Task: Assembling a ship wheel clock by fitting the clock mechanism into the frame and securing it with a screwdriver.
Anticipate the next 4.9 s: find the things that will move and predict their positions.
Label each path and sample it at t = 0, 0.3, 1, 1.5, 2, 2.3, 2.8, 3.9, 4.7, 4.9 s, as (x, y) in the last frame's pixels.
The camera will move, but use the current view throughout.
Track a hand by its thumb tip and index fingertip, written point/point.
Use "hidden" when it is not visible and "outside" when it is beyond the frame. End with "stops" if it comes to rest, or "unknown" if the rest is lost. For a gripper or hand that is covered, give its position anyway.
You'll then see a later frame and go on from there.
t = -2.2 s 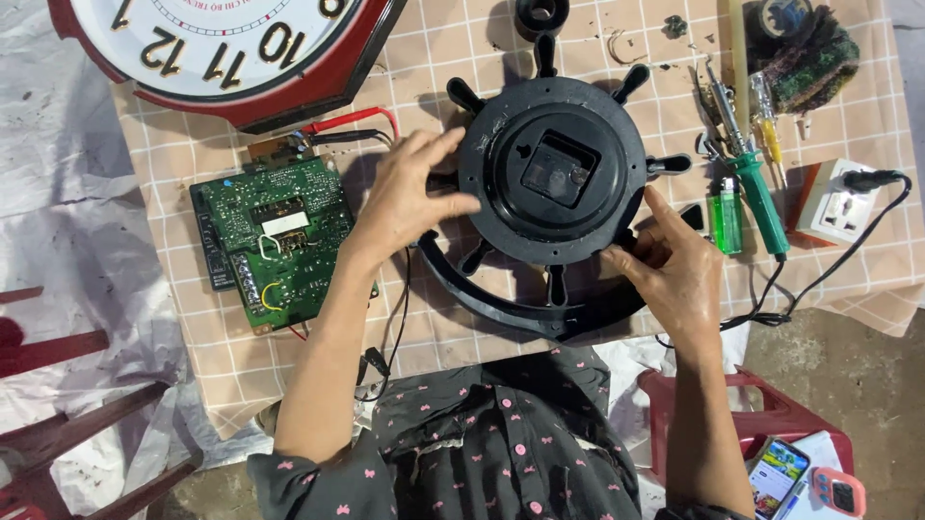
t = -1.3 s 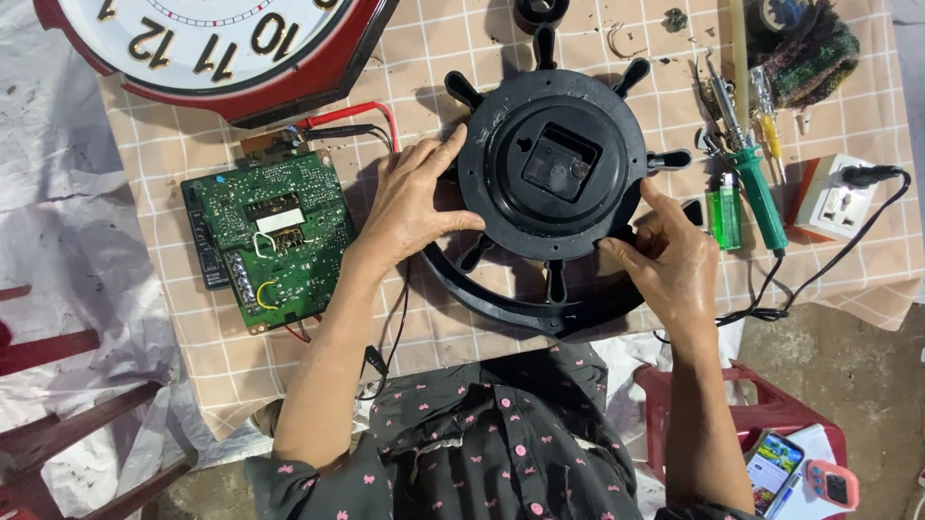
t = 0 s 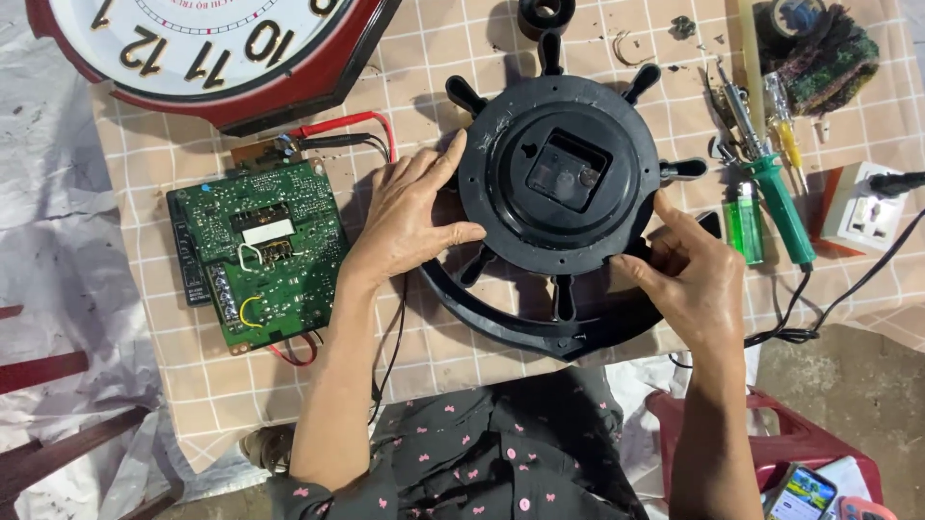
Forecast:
black ship wheel clock: (559, 183) (560, 183) (559, 184) (562, 183) (560, 186) (558, 190) (557, 188) (558, 182) (571, 204) (584, 219)
left hand: (488, 242)/(461, 133) (492, 248)/(462, 133) (494, 255)/(460, 137) (496, 247)/(465, 130) (493, 254)/(463, 132) (490, 253)/(461, 134) (492, 248)/(459, 134) (436, 266)/(361, 195) (450, 342)/(393, 280) (458, 379)/(417, 289)
right hand: (614, 261)/(656, 196) (611, 260)/(659, 193) (614, 260)/(655, 196) (615, 260)/(654, 200) (633, 241)/(656, 202) (654, 217)/(668, 225) (650, 207)/(662, 215) (681, 155)/(695, 132) (698, 193)/(704, 208) (738, 219)/(736, 223)

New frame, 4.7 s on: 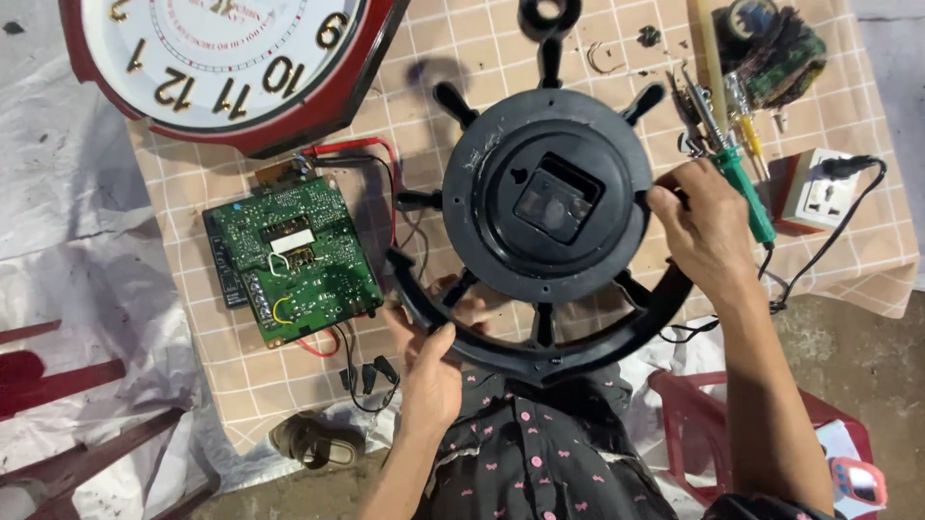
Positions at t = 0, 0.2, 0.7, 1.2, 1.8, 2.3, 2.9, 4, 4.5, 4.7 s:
black ship wheel clock: (548, 204) (557, 217) (565, 229) (552, 239) (548, 232) (536, 212) stops
left hand: (451, 326)/(400, 277) (459, 356)/(421, 283) (455, 416)/(461, 396) (456, 382)/(457, 310) (471, 343)/(484, 315) (458, 307)/(460, 315) (438, 251)/(427, 231) (448, 250)/(444, 226) stops
right hand: (654, 189)/(666, 199) (682, 210)/(688, 212) (691, 241)/(701, 218) (661, 241)/(653, 220) (633, 222)/(625, 218) (608, 204)/(617, 200) (613, 220)/(621, 186) (624, 223)/(624, 196) stops

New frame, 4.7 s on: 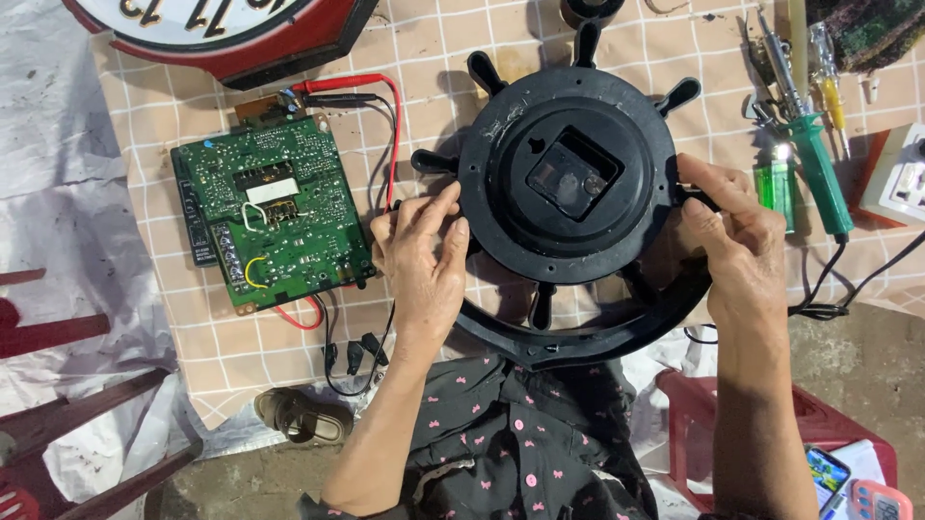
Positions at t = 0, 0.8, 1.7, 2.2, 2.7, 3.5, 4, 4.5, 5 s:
left hand: (462, 219)/(459, 186) (456, 200)/(455, 166) (444, 175)/(443, 138) (453, 178)/(447, 138) (475, 173)/(462, 122) (469, 167)/(471, 121) (466, 179)/(472, 135) stops
right hand: (684, 203)/(686, 161) (688, 208)/(684, 166) (689, 210)/(691, 165) (690, 207)/(689, 166) (695, 207)/(700, 165) (706, 223)/(710, 174) (706, 226)/(708, 181) (710, 224)/(710, 179) (704, 225)/(706, 185)

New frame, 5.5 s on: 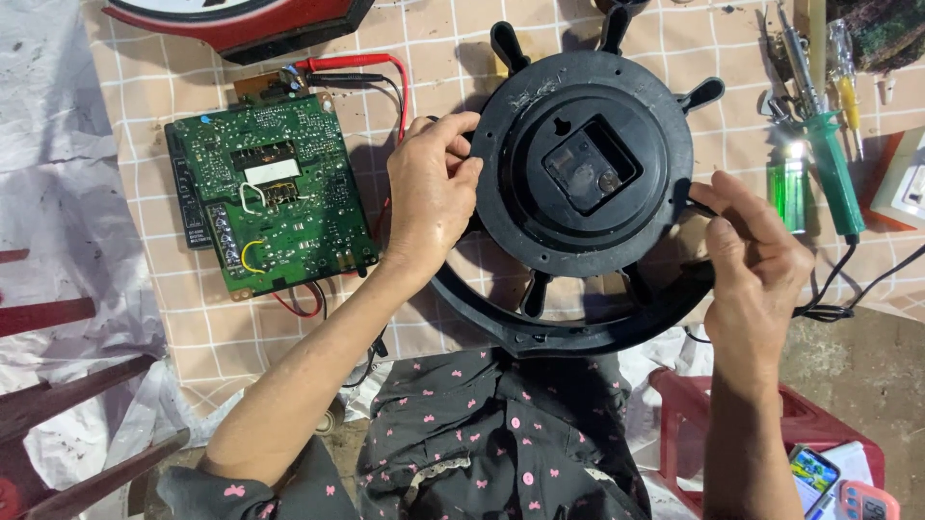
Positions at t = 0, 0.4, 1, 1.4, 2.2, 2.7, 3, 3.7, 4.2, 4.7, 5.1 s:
left hand: (477, 164)/(483, 120) (477, 165)/(480, 121) (529, 264)/(493, 130) (522, 264)/(497, 139) (524, 269)/(502, 148) (523, 268)/(488, 151) (525, 265)/(487, 150) (518, 262)/(491, 156) (524, 270)/(495, 154) (524, 269)/(498, 167) (528, 267)/(494, 171)
right hand: (717, 217)/(715, 175) (679, 221)/(697, 188) (623, 257)/(690, 176) (621, 258)/(685, 179) (618, 263)/(685, 177) (607, 263)/(668, 176) (610, 259)/(671, 176) (607, 258)/(671, 176) (607, 256)/(670, 181) (602, 267)/(673, 171) (600, 266)/(672, 170)

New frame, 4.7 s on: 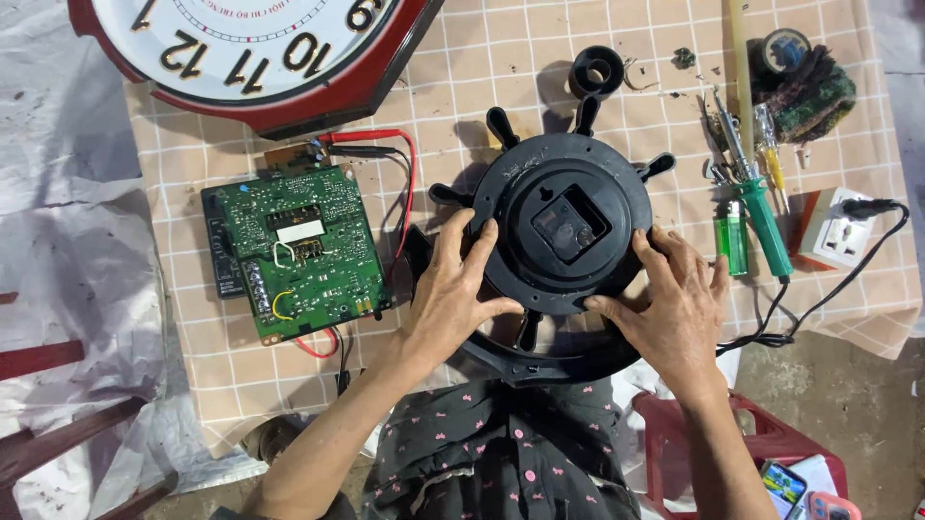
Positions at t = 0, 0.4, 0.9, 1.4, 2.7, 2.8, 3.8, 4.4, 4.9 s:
black ship wheel clock: (559, 231) (557, 229) (556, 225) (560, 227) (564, 230) (563, 230) (559, 250) (560, 256) (561, 258)
left hand: (519, 310)/(495, 226) (522, 309)/(492, 229) (525, 302)/(494, 222) (527, 303)/(498, 216) (527, 308)/(501, 226) (527, 309)/(500, 228) (499, 313)/(484, 251) (480, 295)/(467, 262) (478, 251)/(467, 225)
right hand: (584, 308)/(638, 229) (583, 307)/(637, 228) (587, 309)/(635, 227) (582, 300)/(635, 226) (659, 266)/(673, 230) (651, 266)/(662, 233) (640, 308)/(646, 286) (654, 289)/(646, 264) (669, 301)/(657, 279)

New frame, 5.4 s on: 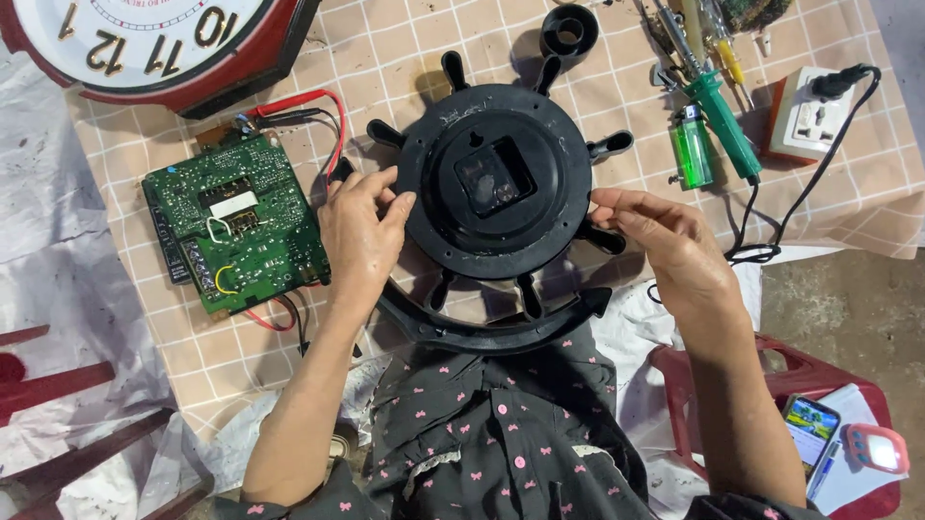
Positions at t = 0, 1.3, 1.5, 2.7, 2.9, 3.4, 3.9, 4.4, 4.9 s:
right hand: (616, 214)/(598, 194) (634, 208)/(601, 195) (632, 209)/(598, 196) (624, 209)/(595, 191) (625, 208)/(597, 191) (612, 210)/(591, 183) (567, 230)/(593, 189) (570, 230)/(594, 206) (575, 234)/(600, 181)

